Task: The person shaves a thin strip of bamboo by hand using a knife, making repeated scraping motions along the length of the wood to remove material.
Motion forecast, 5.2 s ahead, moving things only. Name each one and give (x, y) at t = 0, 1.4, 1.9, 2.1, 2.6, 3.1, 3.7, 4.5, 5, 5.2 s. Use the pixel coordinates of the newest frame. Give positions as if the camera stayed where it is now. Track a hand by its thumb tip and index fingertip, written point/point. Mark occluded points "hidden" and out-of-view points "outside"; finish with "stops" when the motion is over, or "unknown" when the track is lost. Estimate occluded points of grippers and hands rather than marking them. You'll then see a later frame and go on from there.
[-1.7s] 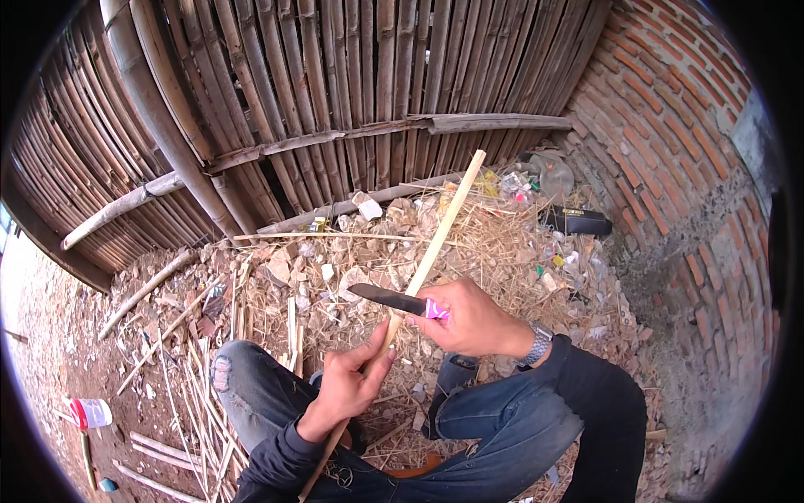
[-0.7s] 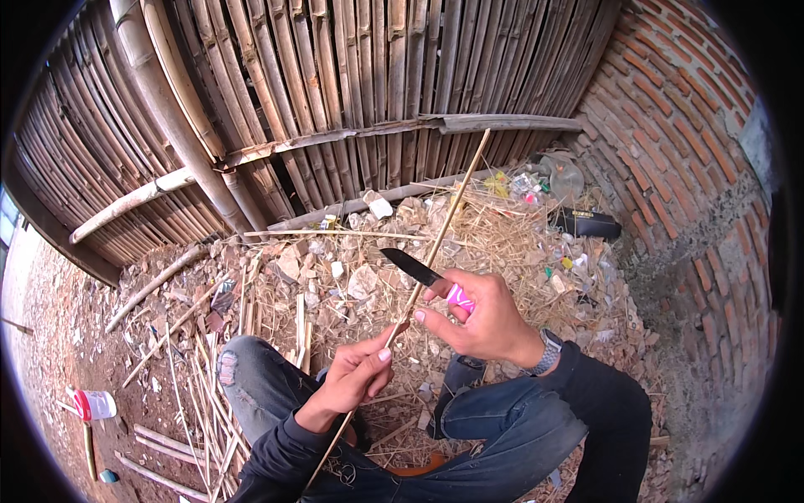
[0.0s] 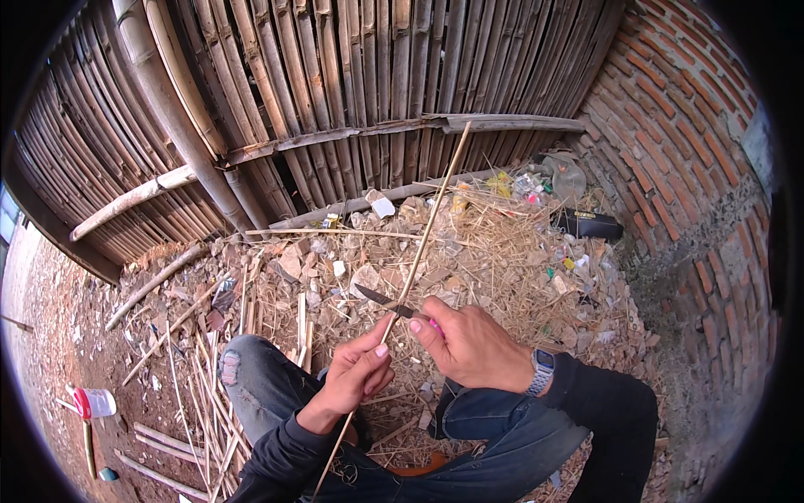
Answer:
thin bamboo strip: (398, 308) (408, 314) (390, 306) (396, 304) (401, 302) (403, 311) (396, 310) (406, 314) (411, 309) (414, 313)
knife with pink handle: (407, 312) (447, 284) (436, 299) (423, 281) (404, 310) (408, 313) (410, 308) (412, 300) (451, 274) (438, 291)
left hand: (383, 349)/(396, 312) (397, 362)/(400, 321) (381, 344)/(390, 308) (380, 347)/(394, 312) (383, 352)/(394, 314) (388, 358)/(398, 320) (388, 355)/(393, 314) (395, 357)/(401, 320) (395, 359)/(399, 321) (401, 359)/(402, 321)
right hand: (416, 326)/(436, 327) (416, 311)/(429, 302) (417, 323)/(429, 320) (427, 299)/(434, 304) (410, 325)/(432, 328) (415, 328)/(435, 330) (431, 290)/(433, 313) (427, 295)/(439, 323) (441, 286)/(435, 307) (426, 324)/(433, 316)

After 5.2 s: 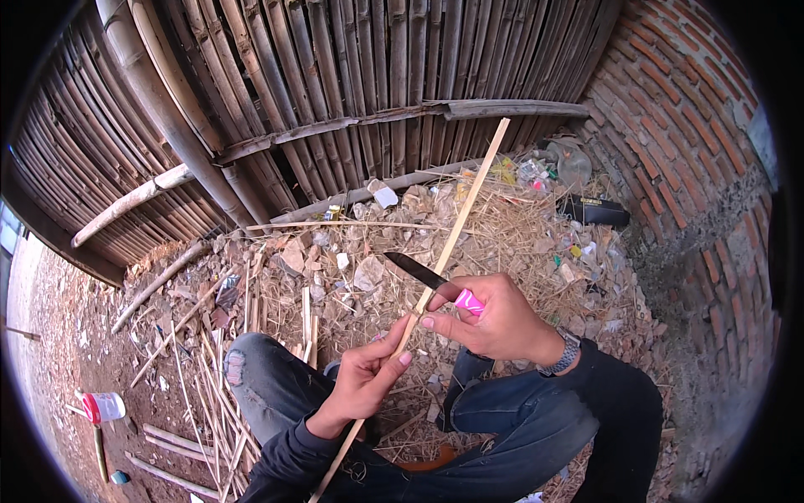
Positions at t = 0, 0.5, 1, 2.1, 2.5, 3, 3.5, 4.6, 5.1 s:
thin bamboo strip: (420, 308) (400, 302) (397, 303) (409, 310) (433, 306) (455, 338) (400, 318) (411, 325) (403, 327)
knife with pink handle: (445, 287) (438, 295) (413, 299) (456, 256) (475, 241) (565, 201) (431, 305) (539, 192) (467, 244)
left hand: (407, 356)/(408, 317) (390, 343)/(401, 307) (383, 340)/(398, 307) (393, 349)/(408, 314) (402, 363)/(422, 328) (412, 395)/(434, 365) (396, 345)/(410, 316) (395, 362)/(418, 334) (400, 361)/(417, 334)
right hand: (432, 322)/(440, 312) (440, 313)/(457, 315) (422, 310)/(435, 317) (442, 285)/(449, 279) (444, 274)/(452, 271) (535, 204)/(529, 230) (443, 316)/(450, 314) (540, 204)/(546, 244) (471, 249)/(497, 276)

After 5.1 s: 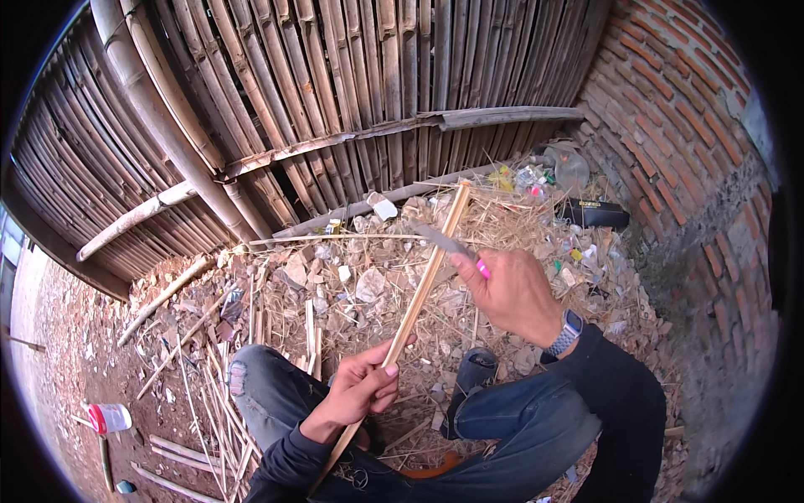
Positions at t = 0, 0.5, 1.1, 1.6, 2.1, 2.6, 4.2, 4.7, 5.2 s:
thin bamboo strip: (402, 334) (399, 332) (378, 325) (382, 310) (383, 309) (388, 316) (390, 335) (427, 339) (434, 348)
knife with pink handle: (462, 253) (515, 212) (524, 210) (520, 216) (516, 220) (510, 225) (417, 301) (523, 201) (546, 220)
left hand: (398, 367)/(415, 341) (391, 357)/(411, 336) (376, 349)/(391, 330) (376, 343)/(391, 328) (372, 340)/(391, 327) (379, 340)/(394, 327) (385, 346)/(404, 335) (399, 369)/(427, 355) (412, 375)/(434, 362)
right hand: (465, 257)/(493, 283) (522, 223)/(531, 251) (528, 219)/(536, 248) (521, 223)/(534, 251) (519, 228)/(534, 255) (513, 234)/(528, 259) (405, 316)/(444, 321) (527, 213)/(542, 249) (511, 228)/(510, 227)

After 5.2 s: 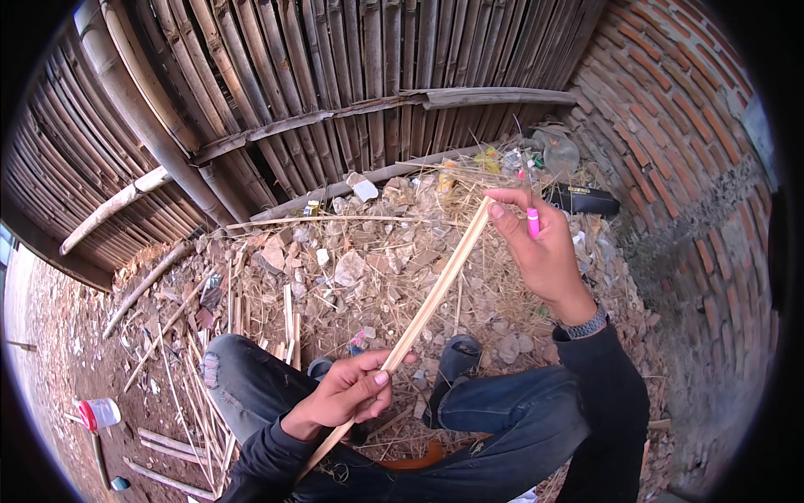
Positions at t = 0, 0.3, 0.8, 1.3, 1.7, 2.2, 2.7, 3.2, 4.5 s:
thin bamboo strip: (406, 342) (409, 344) (391, 326) (389, 325) (395, 348) (379, 337) (376, 344) (383, 339) (382, 340)
knife with pink handle: (530, 205) (556, 191) (404, 336) (554, 191) (503, 235) (399, 344) (425, 261) (415, 334) (472, 215)
left hand: (383, 370)/(408, 356) (390, 375)/(414, 354) (371, 363)/(392, 330) (367, 364)/(394, 333) (387, 373)/(398, 335) (372, 358)/(388, 325) (370, 366)/(385, 334) (379, 366)/(387, 327) (373, 352)/(397, 330)
right hand: (491, 213)/(490, 211) (520, 198)/(523, 208) (410, 327)/(440, 333) (527, 202)/(523, 225) (465, 239)/(463, 242) (397, 343)/(437, 343) (432, 258)/(464, 283) (414, 331)/(454, 341) (462, 226)/(494, 249)

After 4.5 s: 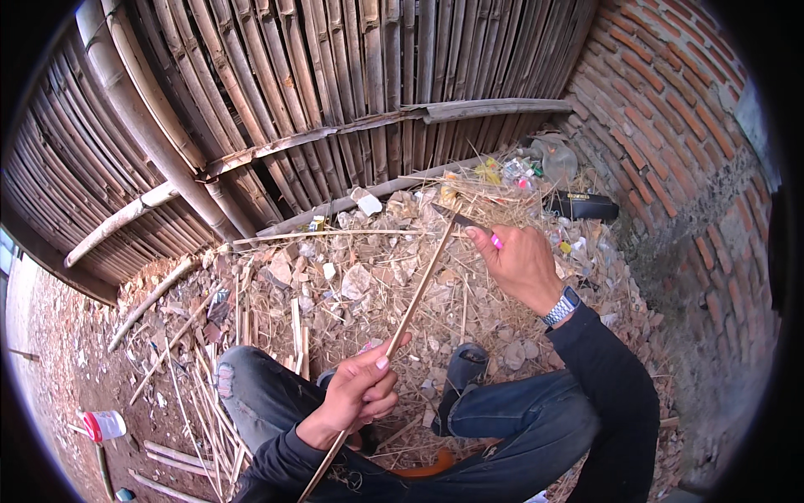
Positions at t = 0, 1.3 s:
knife with pink handle: (475, 226) (513, 194)
left hand: (384, 359)/(407, 338) (372, 376)/(405, 355)
right hand: (465, 237)/(496, 258) (504, 201)/(523, 238)

